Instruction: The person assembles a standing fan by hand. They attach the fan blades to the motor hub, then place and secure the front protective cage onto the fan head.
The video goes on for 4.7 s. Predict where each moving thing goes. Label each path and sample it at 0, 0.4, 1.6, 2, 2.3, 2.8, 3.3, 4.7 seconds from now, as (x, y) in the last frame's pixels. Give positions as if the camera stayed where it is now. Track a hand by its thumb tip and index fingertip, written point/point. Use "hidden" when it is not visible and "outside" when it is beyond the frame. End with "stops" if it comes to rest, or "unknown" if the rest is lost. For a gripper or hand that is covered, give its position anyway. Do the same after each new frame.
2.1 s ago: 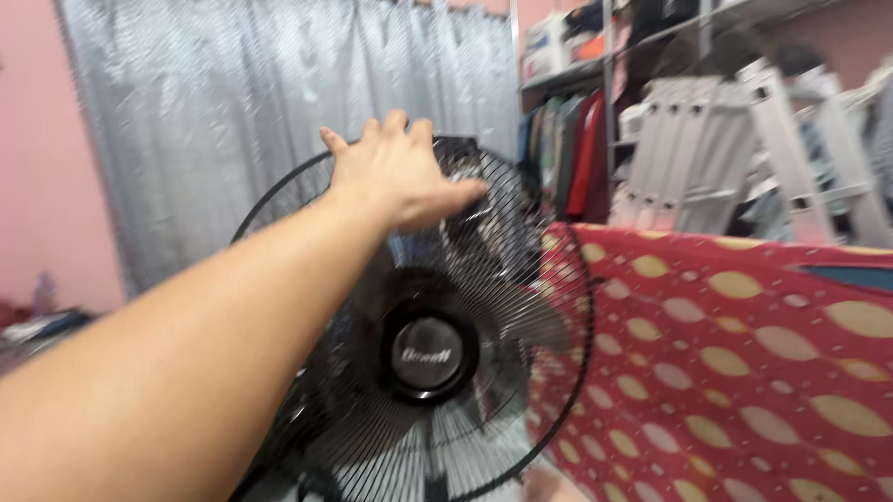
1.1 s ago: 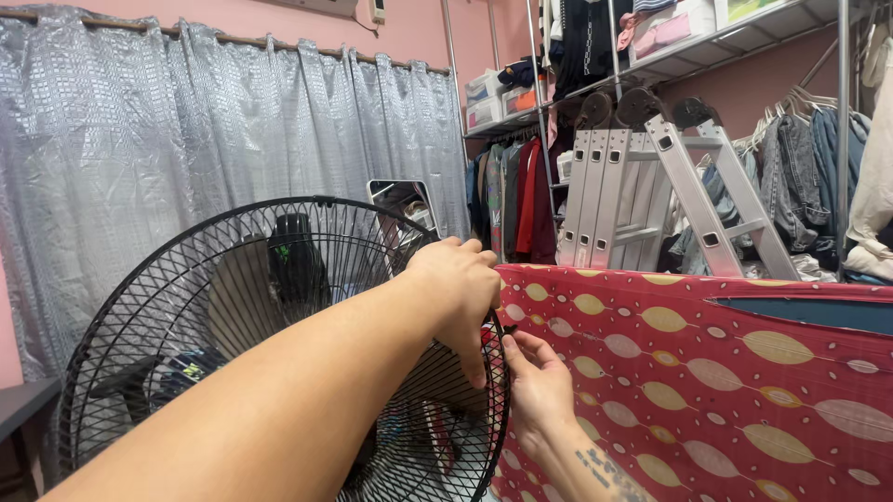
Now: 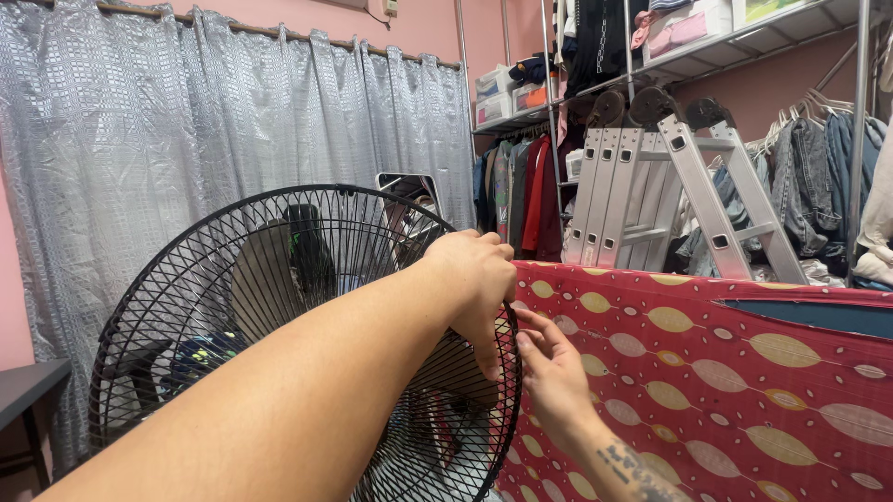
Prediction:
black standing fan with wire cage: (318, 404) (320, 406) (335, 395) (335, 394) (313, 409) (313, 409) (349, 382) (383, 353)
left hand: (485, 387)/(495, 304) (488, 385)/(492, 306) (489, 400)/(508, 295) (452, 434)/(445, 336) (297, 424)/(237, 369) (183, 498)/(100, 490) outside/(214, 501) outside
right hand: (519, 334)/(512, 309) (522, 336)/(513, 314) (528, 327)/(516, 315) (523, 362)/(516, 341) (449, 387)/(449, 337) outside/(226, 486) outside outside

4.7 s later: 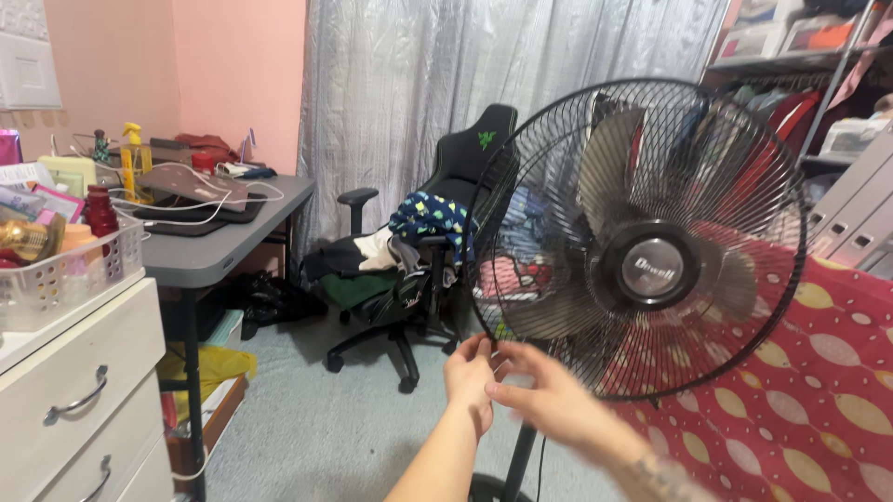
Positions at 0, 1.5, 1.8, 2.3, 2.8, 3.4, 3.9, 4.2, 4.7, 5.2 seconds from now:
black standing fan with wire cage: (647, 265) (658, 270) (658, 271) (648, 271) (647, 276) (646, 268) (645, 268) (643, 267) (620, 266) (653, 261)
left hand: (484, 341)/(489, 336) (481, 319)/(478, 313) (480, 321)/(479, 315) (475, 319)/(475, 312) (702, 188)/(689, 74) (568, 346)/(686, 267) (564, 341)/(685, 270) (571, 342)/(686, 267) (470, 320)/(452, 295) (492, 342)/(488, 335)
right hand: (492, 378)/(498, 348) (493, 366)/(480, 354) (495, 352)/(483, 347) (497, 352)/(490, 350) (496, 358)/(488, 357) (507, 360)/(494, 352) (571, 360)/(498, 350) (572, 356)/(502, 350) (571, 379)/(533, 379) (612, 396)/(585, 384)

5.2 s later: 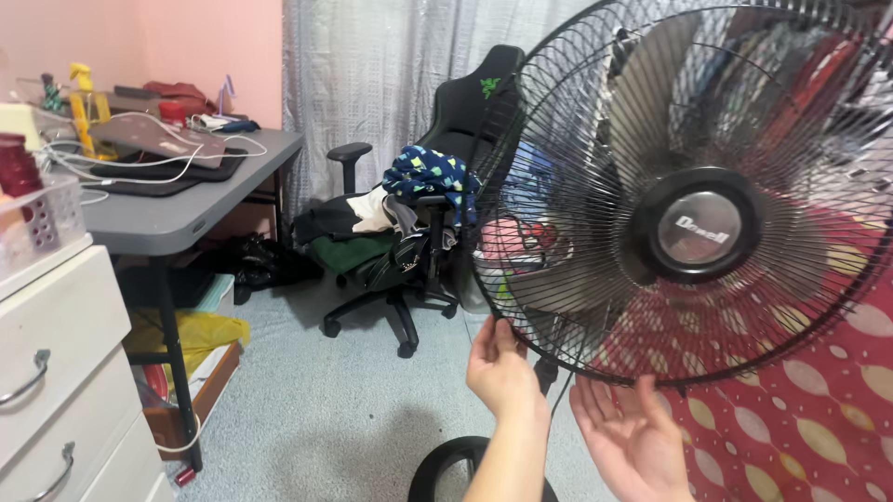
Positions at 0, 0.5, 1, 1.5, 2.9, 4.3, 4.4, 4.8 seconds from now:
black standing fan with wire cage: (695, 224) (701, 217) (698, 224) (698, 231) (688, 228) (670, 226) (665, 226) (671, 222)
left hand: (500, 323)/(495, 314) (574, 318)/(497, 310) (586, 314)/(510, 310) (593, 318)/(503, 320) (585, 303)/(502, 315) (529, 301)/(483, 322) (489, 311)/(481, 314) (478, 319)/(482, 313)
right hand: (639, 383)/(607, 368) (571, 387)/(552, 379) (597, 375)/(580, 369) (862, 12)/(849, 24) (803, 56)/(859, 13) (773, 90)/(848, 13) (773, 88)/(845, 12) (776, 81)/(841, 4)

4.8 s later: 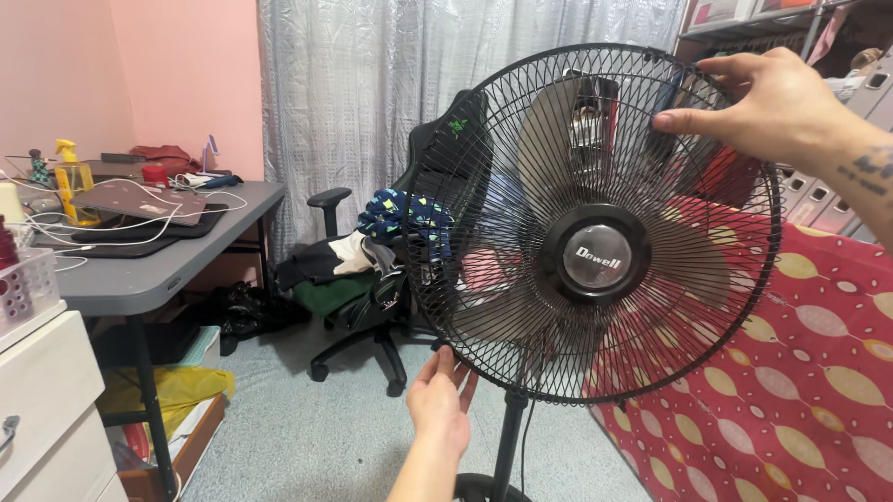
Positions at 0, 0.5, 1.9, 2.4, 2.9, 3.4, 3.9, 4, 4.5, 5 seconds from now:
black standing fan with wire cage: (596, 254) (600, 255) (620, 254) (619, 256) (629, 260) (622, 268) (622, 268) (622, 268) (595, 266) (620, 269)
left hand: (444, 353)/(449, 347) (441, 354)/(463, 354) (484, 347)/(469, 349) (515, 321)/(495, 320) (499, 342)/(491, 343) (484, 397)/(469, 403) (687, 382)/(746, 332) (664, 374)/(734, 330) (728, 347)/(773, 307) (709, 362)/(717, 347)
right hand: (666, 131)/(711, 67) (669, 128)/(710, 66) (691, 134)/(730, 63) (684, 131)/(730, 72) (687, 134)/(723, 71) (820, 178)/(845, 162) (739, 379)/(690, 363) (726, 378)/(679, 361) (609, 431)/(594, 411) (640, 410)/(618, 391)

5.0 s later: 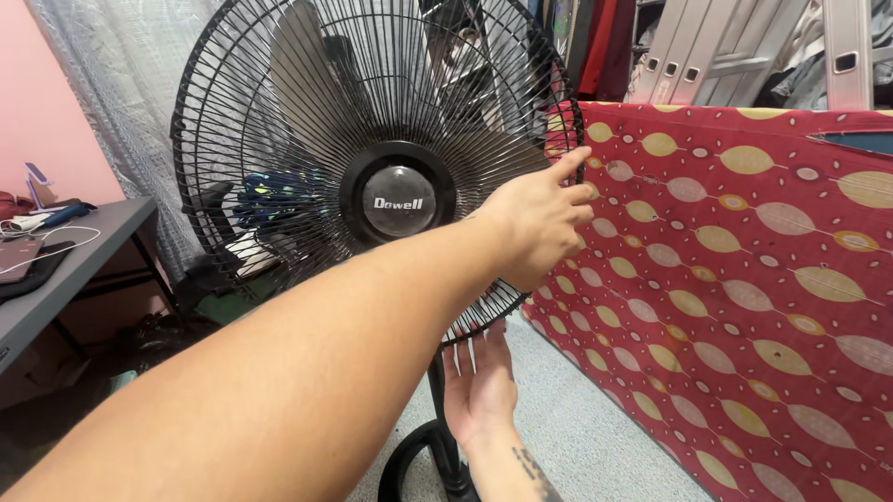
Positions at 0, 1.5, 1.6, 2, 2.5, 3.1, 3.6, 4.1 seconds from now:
black standing fan with wire cage: (398, 199) (375, 210) (371, 207) (395, 207) (389, 186) (379, 191) (393, 190) (413, 191)
left hand: (541, 263)/(550, 244) (429, 25)/outside (387, 14)/outside outside (294, 58)/outside (235, 93)/(115, 4) (312, 116)/outside (424, 148)/outside
right hand: (506, 329)/(488, 316) (492, 337)/(495, 321) (495, 335)/(497, 321) (501, 327)/(507, 319) (498, 318)/(517, 290) (486, 321)/(503, 286) (504, 323)/(514, 294) (499, 317)/(490, 315)

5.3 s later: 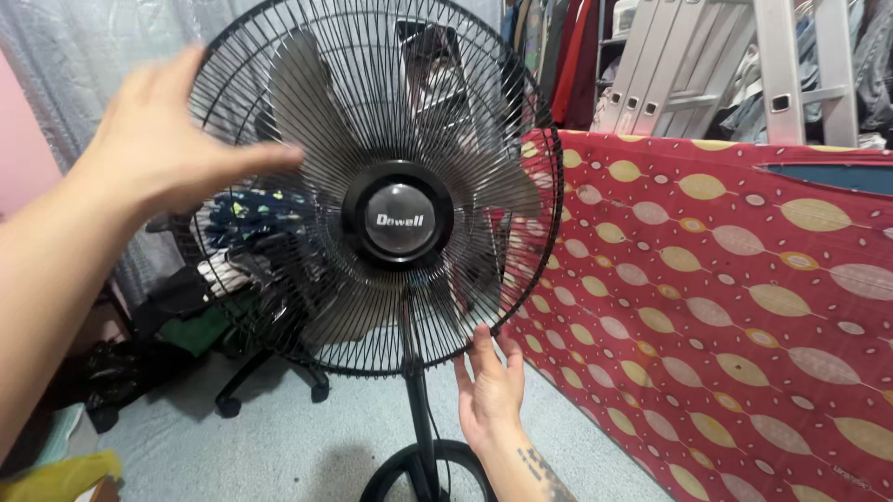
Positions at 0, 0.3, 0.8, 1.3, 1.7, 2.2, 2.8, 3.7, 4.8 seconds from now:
left hand: (290, 162)/(197, 47) (280, 264)/(210, 233) (290, 238)/(136, 138) (438, 58)/outside (432, 63)/(349, 12) (431, 78)/outside (275, 332)/(246, 319) (466, 231)/(494, 89) (485, 110)/outside
right hand: (485, 331)/(496, 328) (478, 329)/(495, 327) (479, 329)/(493, 325) (480, 324)/(493, 323) (484, 335)/(495, 329) (491, 329)/(498, 327) (524, 252)/(538, 237) (476, 335)/(486, 325) (486, 340)/(498, 328)

